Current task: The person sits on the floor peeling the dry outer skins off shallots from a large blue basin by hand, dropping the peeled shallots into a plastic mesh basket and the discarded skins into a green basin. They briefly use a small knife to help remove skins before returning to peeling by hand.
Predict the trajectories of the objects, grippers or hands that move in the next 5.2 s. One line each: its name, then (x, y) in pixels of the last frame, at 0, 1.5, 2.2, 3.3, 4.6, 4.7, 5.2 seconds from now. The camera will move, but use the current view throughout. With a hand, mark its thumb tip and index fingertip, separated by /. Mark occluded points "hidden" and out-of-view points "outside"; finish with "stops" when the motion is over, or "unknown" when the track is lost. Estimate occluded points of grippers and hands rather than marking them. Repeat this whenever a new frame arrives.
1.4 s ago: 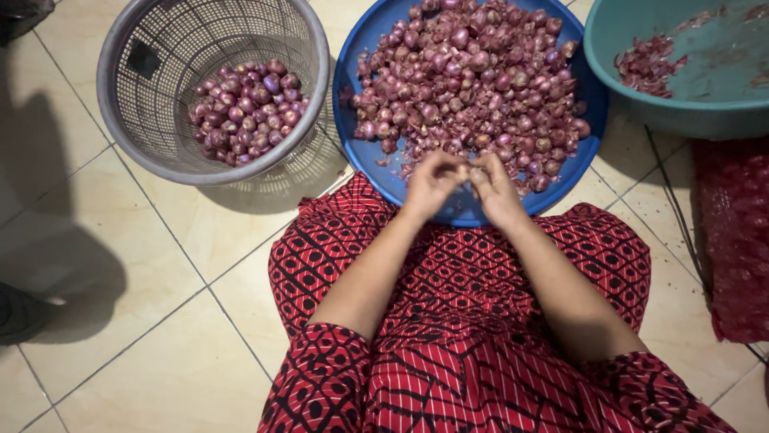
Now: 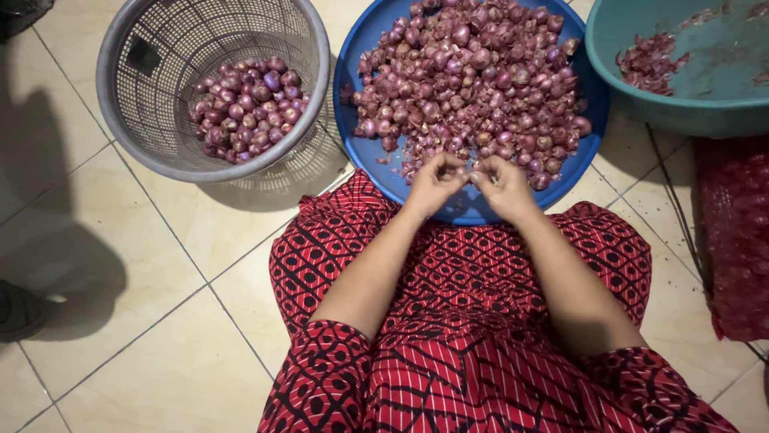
small paring knife: (477, 172) (466, 164) (458, 161) (469, 162) stops
small purple shallot: (465, 172) (451, 162) (443, 154) (460, 162) (445, 155) stops
left hand: (465, 177)/(461, 167) (449, 164)/(448, 156) (448, 160)/(439, 144) (452, 160)/(453, 151) (446, 159)/(440, 146) (446, 159)/(439, 147) (446, 158)/(443, 141)
right hand: (474, 175)/(479, 174) (457, 167)/(461, 160) (460, 171)/(458, 152) (472, 164)/(466, 152) (466, 172)/(459, 152) stops

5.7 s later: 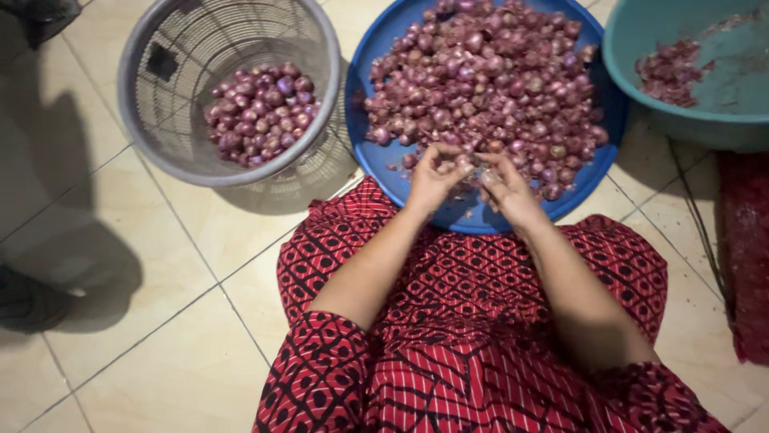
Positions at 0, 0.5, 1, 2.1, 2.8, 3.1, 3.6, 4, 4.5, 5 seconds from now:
small paring knife: (483, 170) (500, 150) (487, 159) (478, 161) stops
left hand: (467, 167)/(458, 152) (412, 124)/(400, 114) (416, 156)/(418, 150) (457, 163)/(451, 146) (457, 159)/(453, 142) (453, 156)/(454, 139) (460, 162)/(457, 144) (460, 166)/(457, 147) (459, 165)/(457, 144) (459, 169)/(453, 138)
right hand: (484, 175)/(478, 158) (505, 159)/(502, 155) (485, 171)/(480, 166) (483, 165)/(474, 150) (481, 168)/(472, 151) (482, 165)/(473, 150) (484, 164)/(475, 146) (480, 167)/(472, 149) (482, 164)/(472, 147) (487, 165)/(476, 152)

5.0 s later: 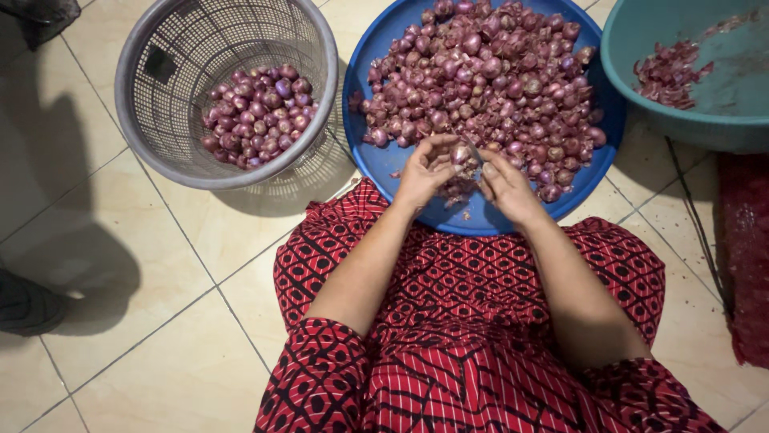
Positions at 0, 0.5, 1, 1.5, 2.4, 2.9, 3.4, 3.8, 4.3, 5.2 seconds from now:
small paring knife: (478, 161) (476, 160) (486, 159) (475, 163) (470, 163) (478, 166) (481, 161) (477, 162) (470, 164) (500, 147)
right hand: (485, 167)/(475, 153) (481, 170)/(472, 152) (489, 162)/(482, 144) (476, 172)/(473, 151) (475, 174)/(472, 156) (478, 169)/(474, 152) (483, 168)/(477, 149) (478, 169)/(474, 151) (472, 175)/(470, 153) (504, 156)/(495, 148)

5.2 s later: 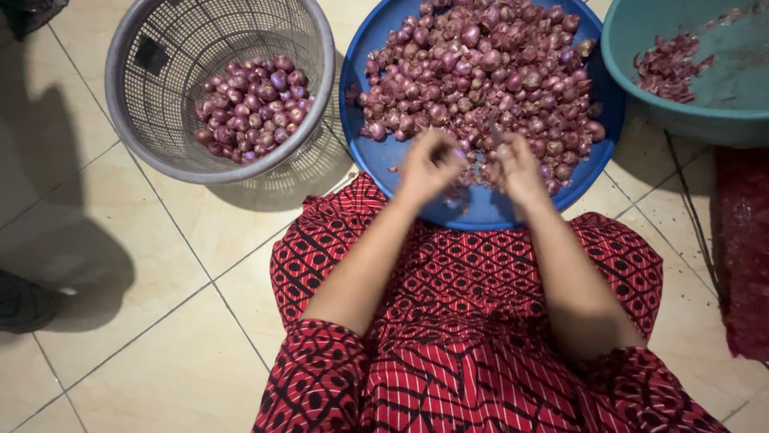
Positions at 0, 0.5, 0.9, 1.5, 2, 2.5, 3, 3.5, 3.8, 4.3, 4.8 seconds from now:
small paring knife: (497, 141) (491, 150) (489, 158) (482, 142) (469, 169) (494, 147) (479, 155) (484, 149) (472, 159) (475, 159) (487, 148)
left hand: (458, 156)/(451, 146) (416, 136)/(419, 126) (442, 166)/(444, 152) (449, 155)/(453, 145) (451, 159)/(451, 158) (462, 166)/(461, 156) (456, 157)/(454, 147) (454, 156)/(457, 141) (456, 154)/(453, 138) stops
right hand: (501, 150)/(493, 142) (490, 154)/(494, 139) (481, 167)/(489, 146) (470, 160)/(471, 143) (454, 174)/(465, 154) (478, 151)/(475, 145) (477, 163)/(473, 144) (487, 157)/(482, 142) (476, 167)/(471, 147) (475, 164)/(470, 141) (489, 157)/(485, 142)

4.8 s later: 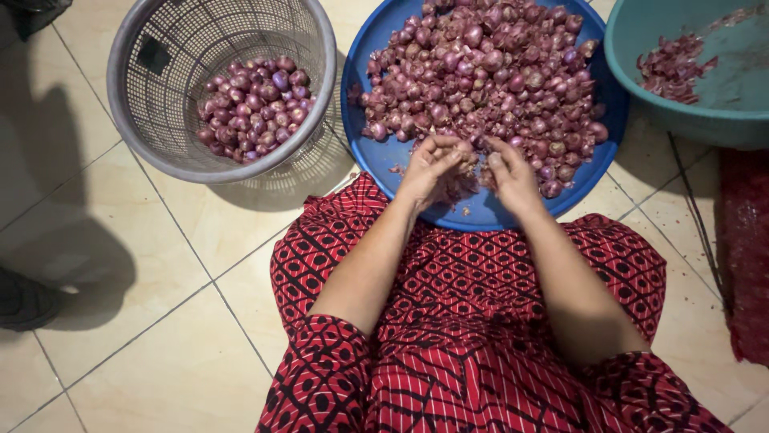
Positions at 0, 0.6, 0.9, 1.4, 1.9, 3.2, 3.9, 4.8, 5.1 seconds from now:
small paring knife: (489, 149) (491, 160) (496, 161) (487, 168) (489, 164) (482, 154) stops
left hand: (457, 150)/(454, 138) (448, 176)/(463, 159) (450, 184)/(452, 180) (462, 173)/(466, 165) (468, 158)/(469, 152) (468, 156)/(463, 148) (469, 158)/(464, 140) (468, 159)/(460, 136) (466, 160)/(459, 135)
right hand: (491, 158)/(488, 142) (485, 170)/(493, 157) (490, 170)/(499, 155) (484, 174)/(489, 162) (472, 167)/(479, 148) (482, 162)/(486, 148) (488, 158)/(484, 146) stops

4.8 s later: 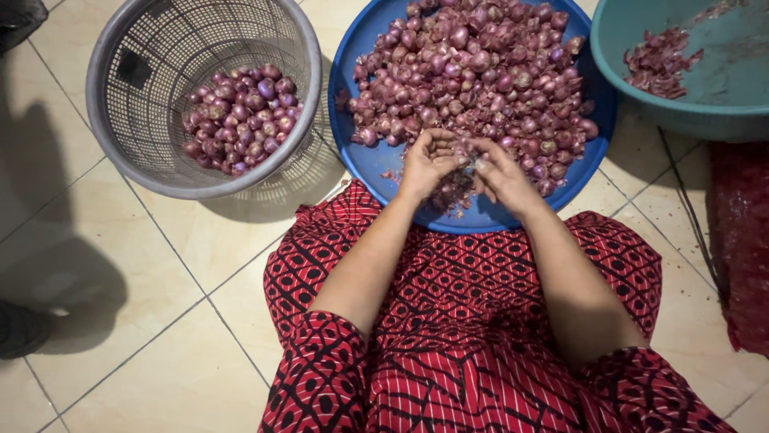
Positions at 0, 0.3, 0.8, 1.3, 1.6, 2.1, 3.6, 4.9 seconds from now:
left hand: (460, 159)/(450, 136) (458, 160)/(450, 135) (459, 158)/(450, 130) (455, 155)/(449, 140) (452, 153)/(446, 141) (452, 151)/(448, 141) (448, 152)/(446, 147) (452, 161)/(444, 154)
right hand: (479, 163)/(469, 147) (480, 162)/(472, 148) (481, 163)/(474, 145) (478, 161)/(472, 144) (471, 168)/(464, 147) (477, 165)/(472, 145) (460, 168)/(465, 151) (465, 165)/(466, 152)

